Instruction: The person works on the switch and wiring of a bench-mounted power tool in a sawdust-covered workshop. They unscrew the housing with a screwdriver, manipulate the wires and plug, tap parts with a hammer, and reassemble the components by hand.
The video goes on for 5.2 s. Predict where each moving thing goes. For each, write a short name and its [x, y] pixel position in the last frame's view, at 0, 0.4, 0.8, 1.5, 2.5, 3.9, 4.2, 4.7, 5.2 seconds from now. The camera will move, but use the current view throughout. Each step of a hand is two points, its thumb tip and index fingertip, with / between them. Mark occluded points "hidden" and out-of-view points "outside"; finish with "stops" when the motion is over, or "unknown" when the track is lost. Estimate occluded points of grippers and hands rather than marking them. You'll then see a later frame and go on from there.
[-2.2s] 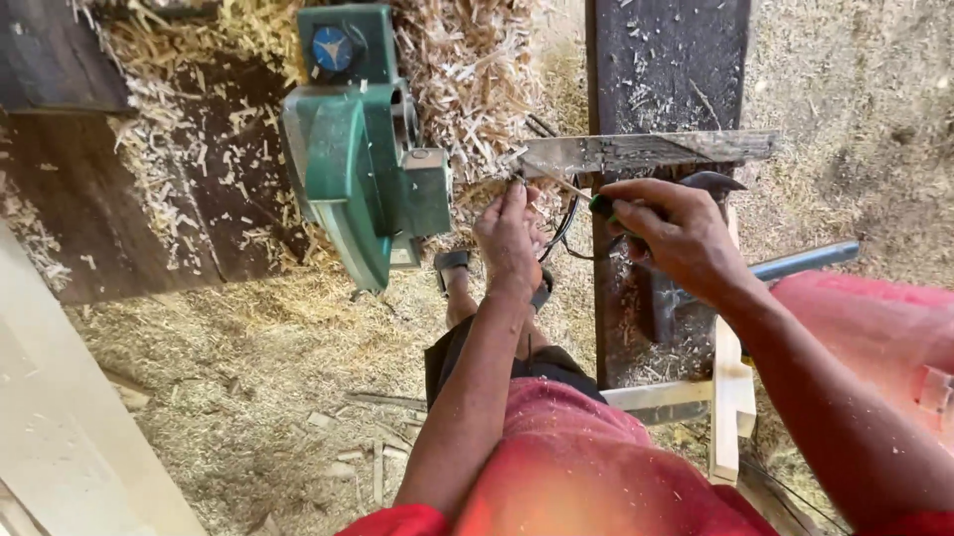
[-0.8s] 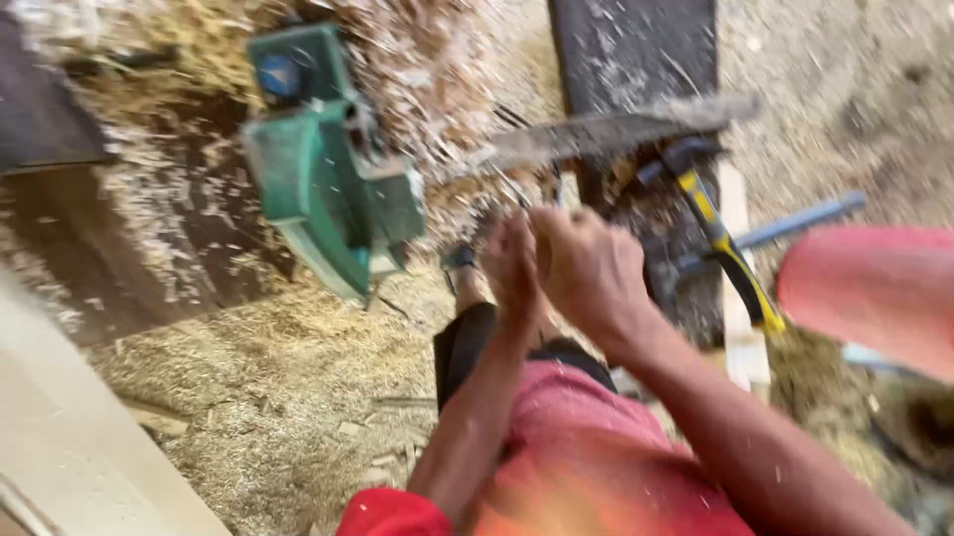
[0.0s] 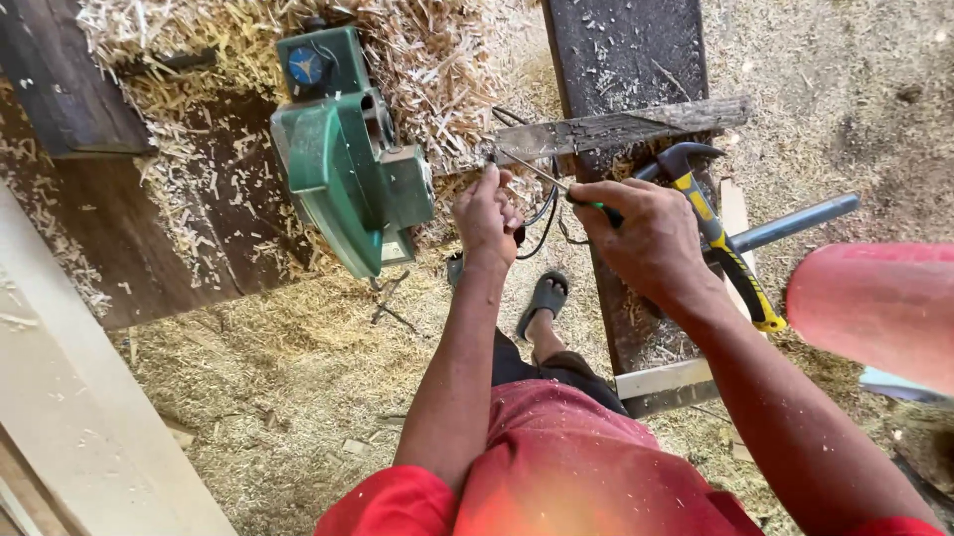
green and black screwdriver: [581, 198] [581, 173] [575, 171] hidden [563, 199] hidden hidden [697, 156] [697, 156]
yellow and black claw hammer: [714, 232] [714, 232] [714, 232] [714, 232] [714, 232] [714, 232] [714, 232] [705, 255] [682, 245]
small metal switch part: [492, 159] [493, 159] [490, 160] hidden [477, 159] [633, 288] [629, 282] [630, 286] [622, 300]
left hand: [490, 169]/[507, 181] [493, 175]/[509, 186] [492, 174]/[506, 185] [488, 189]/[508, 196] [476, 169]/[487, 179] [628, 290]/[620, 290] [622, 284]/[613, 287] [619, 285]/[617, 286] [613, 299]/[609, 300]
right hand: [580, 210]/[576, 188] [594, 170]/[586, 165] [588, 170]/[579, 165] [560, 204]/[566, 192] [562, 208]/[559, 193] unknown

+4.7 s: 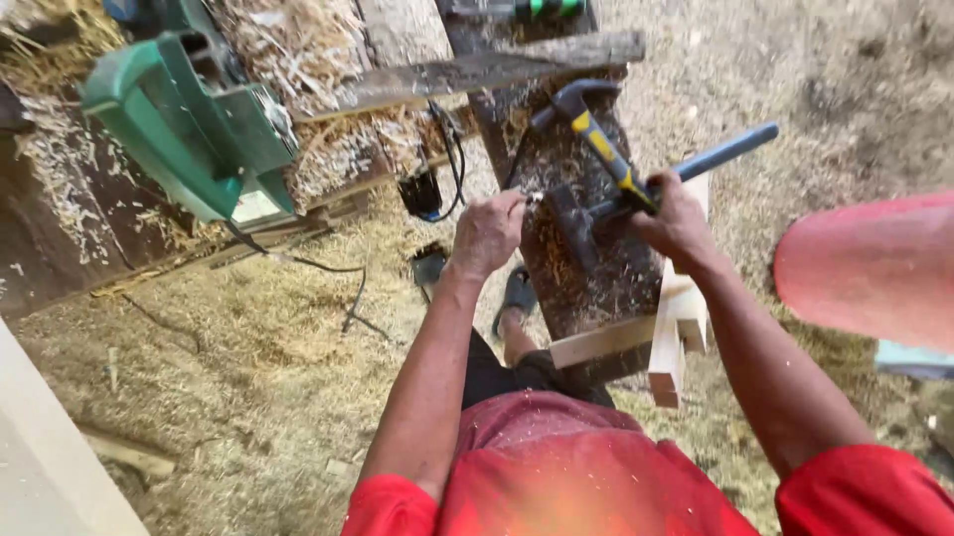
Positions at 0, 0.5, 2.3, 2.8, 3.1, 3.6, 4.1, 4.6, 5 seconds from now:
yellow and black claw hammer: [614, 161] [606, 169] [606, 169] [606, 169] [608, 164] [657, 237] [649, 246] [644, 238] [649, 232]
left hand: [520, 196]/[523, 201] [518, 213]/[519, 219] [525, 164]/[521, 169] [535, 182]/[533, 188] [532, 181]/[528, 195] [535, 187]/[532, 198] [539, 196]/[536, 203] stops
right hand: [640, 211]/[655, 174] [614, 104]/[625, 89] [557, 10]/outside [600, 33]/[606, 40] [631, 205]/[644, 171] [671, 253]/[680, 227] [652, 255]/[662, 251] [651, 247]/[665, 244] [648, 249]/[672, 251]

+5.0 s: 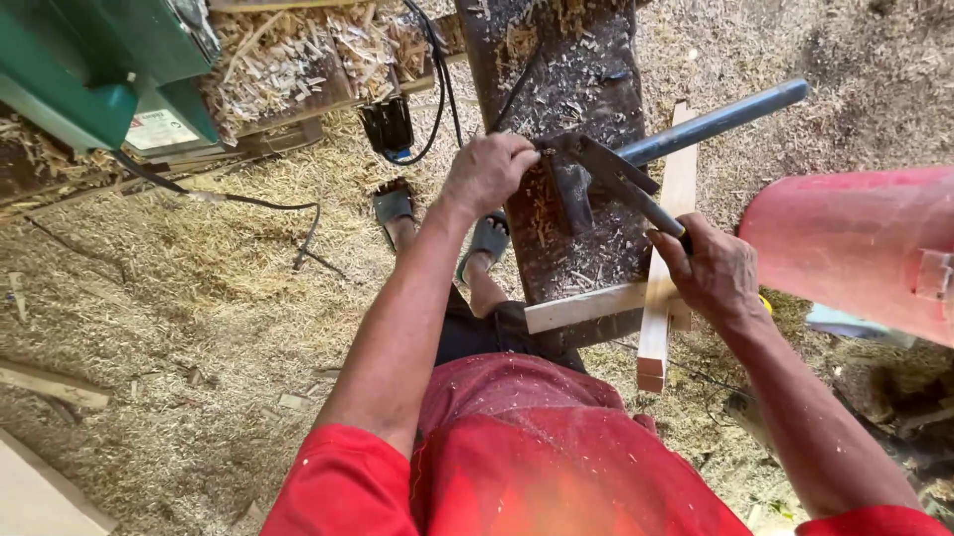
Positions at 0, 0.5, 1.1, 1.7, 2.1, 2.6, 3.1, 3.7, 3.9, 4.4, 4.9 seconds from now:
yellow and black claw hammer: [650, 210] [641, 200] [626, 159] [655, 212] [646, 221] [659, 186] [642, 208] [650, 203] [625, 192] [641, 188] [635, 184]
small metal switch part: [544, 152] [540, 150] [535, 147] [534, 156] [534, 162] [533, 159] [535, 163] [528, 158] stops
left hand: [534, 155]/[525, 171] [533, 150]/[523, 167] [531, 151]/[521, 155] [529, 158]/[518, 168] [525, 165]/[506, 190] [525, 162]/[510, 184] [523, 161]/[511, 180] [520, 155]/[510, 174] [520, 156]/[509, 174] [517, 156]/[503, 180] [516, 158]/[502, 180]
right hand: [652, 233]/[675, 236] [648, 230]/[663, 222] [643, 206]/[653, 158] [669, 233]/[683, 217] [645, 220]/[663, 203] [660, 199]/[680, 204] [638, 217]/[662, 204] [639, 213]/[659, 203] [633, 210]/[651, 212] [643, 213]/[664, 216] [644, 209]/[668, 210]

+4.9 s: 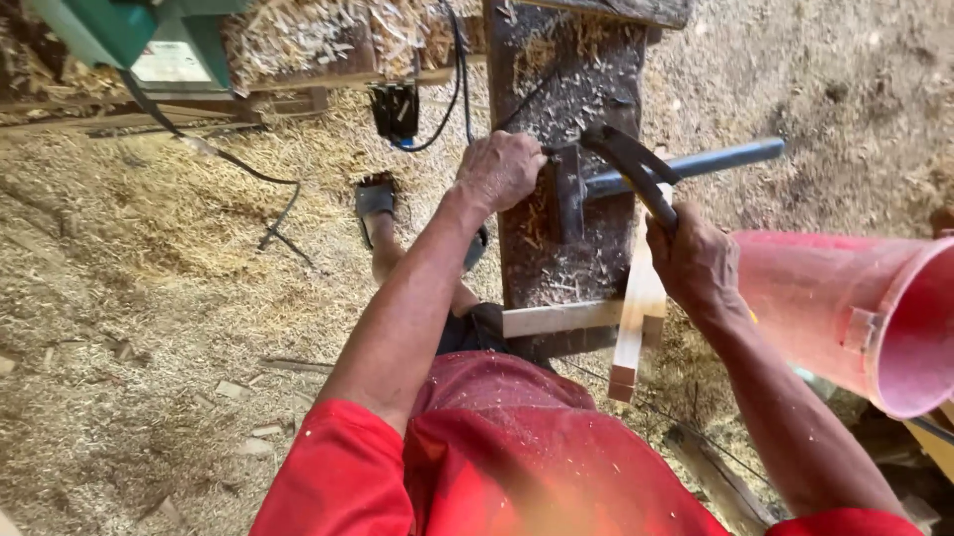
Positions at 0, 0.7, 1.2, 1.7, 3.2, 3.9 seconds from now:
yellow and black claw hammer: [656, 199] [654, 206] [638, 211] [669, 240] [679, 154] [660, 204]
right hand: [655, 227]/[677, 231] [653, 221]/[656, 212] [640, 227]/[657, 237] [655, 257]/[669, 234] [668, 178]/[702, 185] [652, 221]/[673, 226]

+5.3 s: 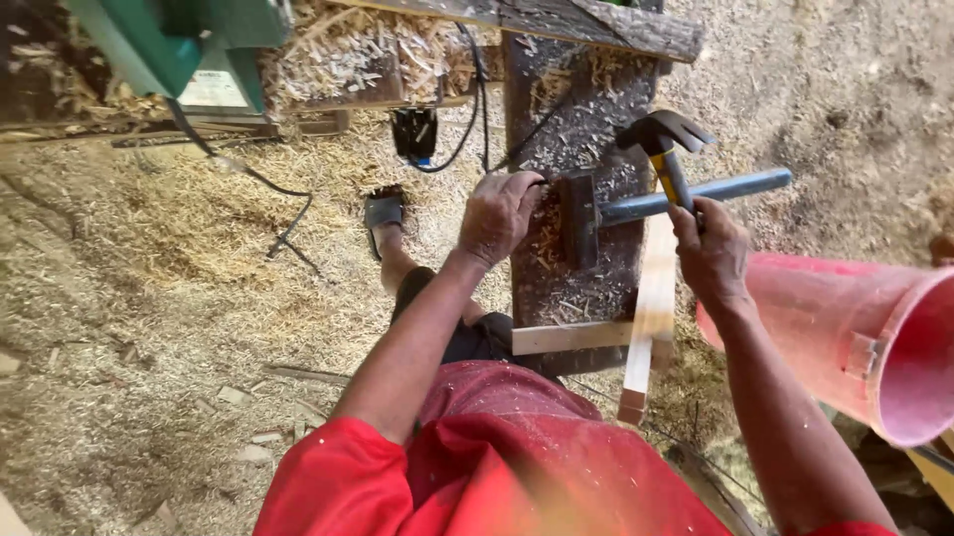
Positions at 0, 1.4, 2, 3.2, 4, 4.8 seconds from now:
yellow and black claw hammer: [677, 191] [673, 163] stops
small metal switch part: [547, 182] [462, 129] [458, 99] [433, 107] stops
left hand: [542, 188]/[536, 183] [454, 127]/[465, 142] [460, 102]/[477, 129] [434, 146]/[429, 110] [438, 149]/[436, 114] [437, 148]/[435, 116]
right hand: [676, 208]/[683, 218] [469, 163]/[468, 141] [462, 128]/[455, 111] [435, 110]/[440, 107] [434, 111]/[441, 106] [430, 117]/[433, 107]

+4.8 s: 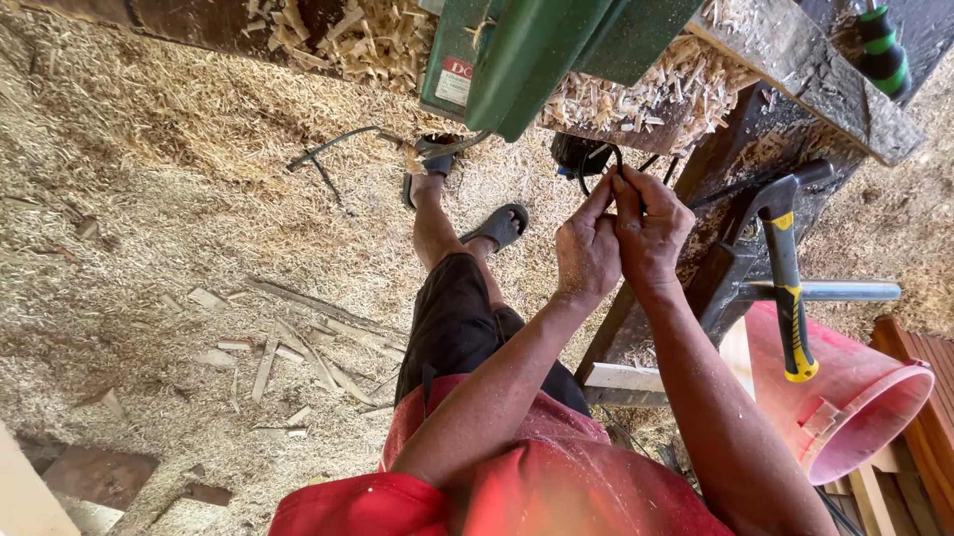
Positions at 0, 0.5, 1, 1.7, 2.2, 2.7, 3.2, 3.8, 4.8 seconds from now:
left hand: [604, 210]/[613, 169] [602, 208]/[613, 165] [601, 186]/[615, 202] [605, 161]/[605, 179] [591, 182]/[591, 193] [519, 209]/[529, 207] [565, 181]/[577, 186] stops
right hand: [619, 180]/[626, 169] [621, 171]/[625, 161] [619, 182]/[620, 169] [601, 193]/[614, 184] [597, 185]/[623, 194] [610, 171]/[620, 175] [613, 179]/[626, 186] [608, 180]/[619, 188] [608, 176]/[617, 184]

